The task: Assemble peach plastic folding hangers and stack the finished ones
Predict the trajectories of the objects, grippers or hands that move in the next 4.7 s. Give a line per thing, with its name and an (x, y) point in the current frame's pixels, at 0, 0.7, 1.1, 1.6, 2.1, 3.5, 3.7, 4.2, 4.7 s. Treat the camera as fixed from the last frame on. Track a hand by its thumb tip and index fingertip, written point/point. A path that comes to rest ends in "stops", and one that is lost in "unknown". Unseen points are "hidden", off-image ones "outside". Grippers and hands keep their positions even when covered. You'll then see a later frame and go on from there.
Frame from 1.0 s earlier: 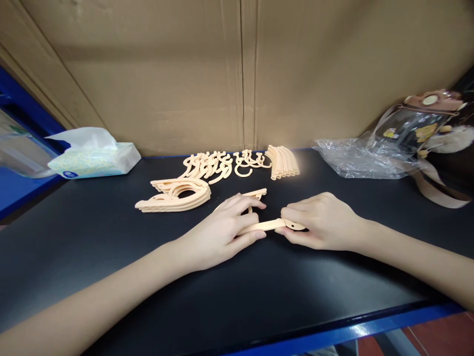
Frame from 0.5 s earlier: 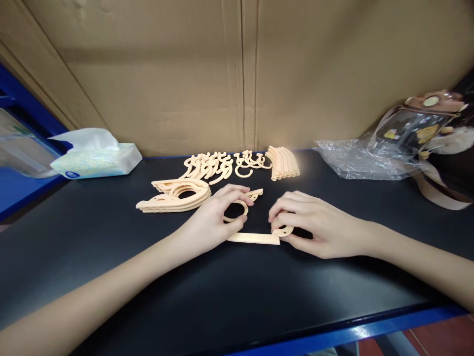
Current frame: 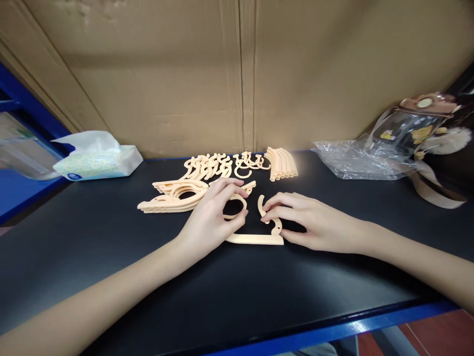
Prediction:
peach folding hanger: (243, 222) (238, 232) (241, 226) (252, 226) (260, 233) (255, 214) (241, 194) (179, 184) (179, 187)
left hand: (244, 209)/(248, 202) (240, 207)/(247, 201) (248, 215)/(255, 207) (244, 215)/(260, 217) (239, 228)/(258, 224) (258, 238)/(259, 187) (245, 216)/(249, 168) (179, 193)/(181, 161) (180, 198)/(180, 168)
right hand: (281, 231)/(264, 227) (271, 270)/(249, 245) (281, 249)/(254, 253) (288, 215)/(264, 219) (277, 217)/(269, 215) (276, 204)/(277, 208) (281, 195)/(282, 211) (275, 230)/(260, 206) unknown

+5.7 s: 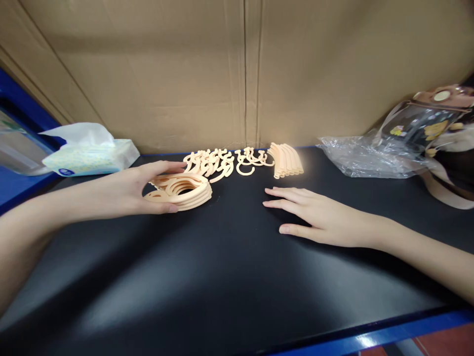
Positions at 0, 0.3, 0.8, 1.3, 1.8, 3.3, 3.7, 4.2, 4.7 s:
left hand: (185, 200)/(185, 167) (187, 200)/(187, 166) (183, 202)/(188, 164) (186, 203)/(187, 165) (182, 204)/(186, 166) (256, 222)/(253, 194) (258, 216)/(254, 193) (255, 216)/(254, 193) (255, 217)/(253, 194)

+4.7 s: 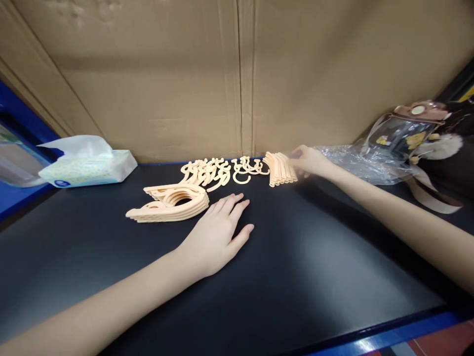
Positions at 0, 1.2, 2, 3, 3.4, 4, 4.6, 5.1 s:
curved peach hanger arm: (291, 166) (268, 216) (266, 238) (272, 244) stops
curved peach hanger arm: (288, 167) (267, 209) (265, 231) (267, 235) stops
peach hanger hook: hidden hidden hidden (245, 164) (245, 165) (275, 205) stops
left hand: (250, 226)/(249, 204) (256, 226)/(249, 191) (254, 243)/(250, 234) (258, 247)/(266, 235) (239, 219)/(251, 205) (236, 221)/(249, 205) (230, 223)/(248, 205) (210, 154)/(207, 150)
right hand: (285, 164)/(292, 155) (280, 220)/(267, 210) (276, 243)/(270, 227) (248, 168)/(250, 170) (251, 165)/(252, 169) (286, 215)/(293, 220) stops

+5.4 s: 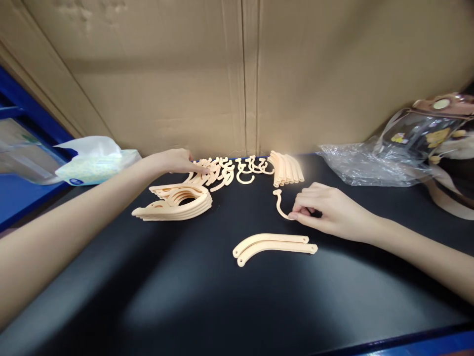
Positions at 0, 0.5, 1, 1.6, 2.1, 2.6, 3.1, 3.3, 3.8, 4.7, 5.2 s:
curved peach hanger arm: (276, 246) (276, 246) (276, 246) (276, 246) (276, 246) (276, 246) (276, 246) (278, 248) (292, 256) (232, 231) (234, 230)
peach hanger hook: (280, 210) (281, 210) (281, 210) (282, 211) (281, 211) (282, 213) (280, 211) (280, 212) (287, 207) (271, 193) (278, 189)
pair of peach hanger end clips: (199, 173) (199, 170) (217, 184) (245, 207) (243, 205) (242, 208) (242, 204) stops
right hand: (292, 216)/(302, 221) (293, 214)/(303, 221) (292, 213)/(301, 221) (292, 214)/(301, 221) (291, 215)/(298, 220) (295, 205)/(294, 207) (286, 199)/(276, 198) (285, 200)/(278, 199) (280, 206)/(279, 207) (271, 208)/(278, 219) (274, 210)/(277, 199)

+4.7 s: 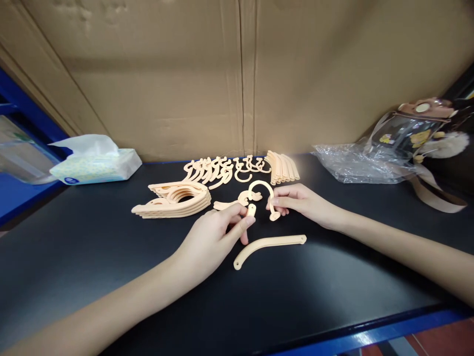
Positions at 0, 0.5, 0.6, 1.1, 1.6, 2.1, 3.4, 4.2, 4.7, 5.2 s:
curved peach hanger arm: (231, 226) (233, 225) (234, 224) (239, 220) (240, 219) (240, 219) (240, 225) (232, 234) (218, 242) (215, 248)
curved peach hanger arm: (268, 241) (268, 241) (268, 241) (268, 241) (268, 241) (268, 241) (268, 241) (269, 246) (277, 221) (274, 223)
peach hanger hook: (268, 188) (275, 184) (277, 184) (274, 187) (272, 192) (275, 190) (275, 193) (248, 179) (241, 186) (249, 193)
left hand: (253, 217)/(245, 236) (250, 226)/(246, 237) (252, 225)/(246, 236) (255, 222)/(250, 232) (256, 225)/(253, 228) (255, 225)/(249, 230) (256, 231)/(243, 237) (245, 228)/(251, 207) (246, 209)/(245, 220) (249, 215)/(257, 216)
right hand: (269, 202)/(275, 213) (272, 204)/(274, 193) (273, 203)/(273, 188) (274, 203)/(265, 176) (273, 210)/(262, 185) (273, 209)/(266, 183) (269, 206)/(265, 188) (269, 258)/(266, 246) (275, 220)/(268, 223) (269, 228)/(267, 220)

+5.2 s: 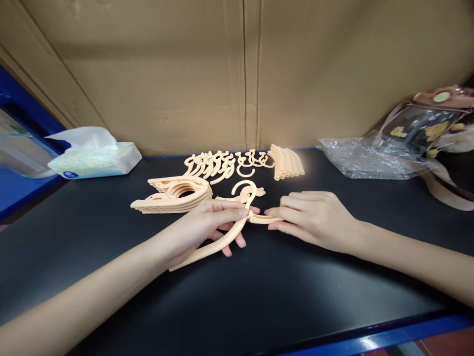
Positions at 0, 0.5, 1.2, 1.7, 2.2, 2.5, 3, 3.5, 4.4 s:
curved peach hanger arm: (216, 245) (218, 248) (225, 243) (225, 241) (219, 243) (217, 238) (216, 238) (216, 237) (266, 237)
curved peach hanger arm: (278, 220) (277, 226) (278, 229) (278, 229) (282, 229) (284, 224) (286, 212) (279, 210) (290, 197)
peach hanger hook: (252, 188) (254, 192) (259, 191) (260, 192) (263, 198) (272, 206) (274, 205) (270, 202) (283, 194)
left hand: (252, 211)/(261, 213) (255, 218)/(260, 218) (255, 221)/(263, 223) (255, 219)/(263, 219) (257, 225)/(247, 248) (264, 241)/(251, 245) (266, 242)/(244, 249) (264, 244)/(243, 251) (265, 243)/(264, 228)
right hand: (273, 225)/(270, 217) (273, 231)/(267, 221) (273, 235)/(268, 228) (273, 235)/(268, 228) (275, 237)/(272, 233) (275, 239)/(279, 213) (278, 216)/(279, 191) (279, 220)/(270, 212) (292, 198)/(295, 204)

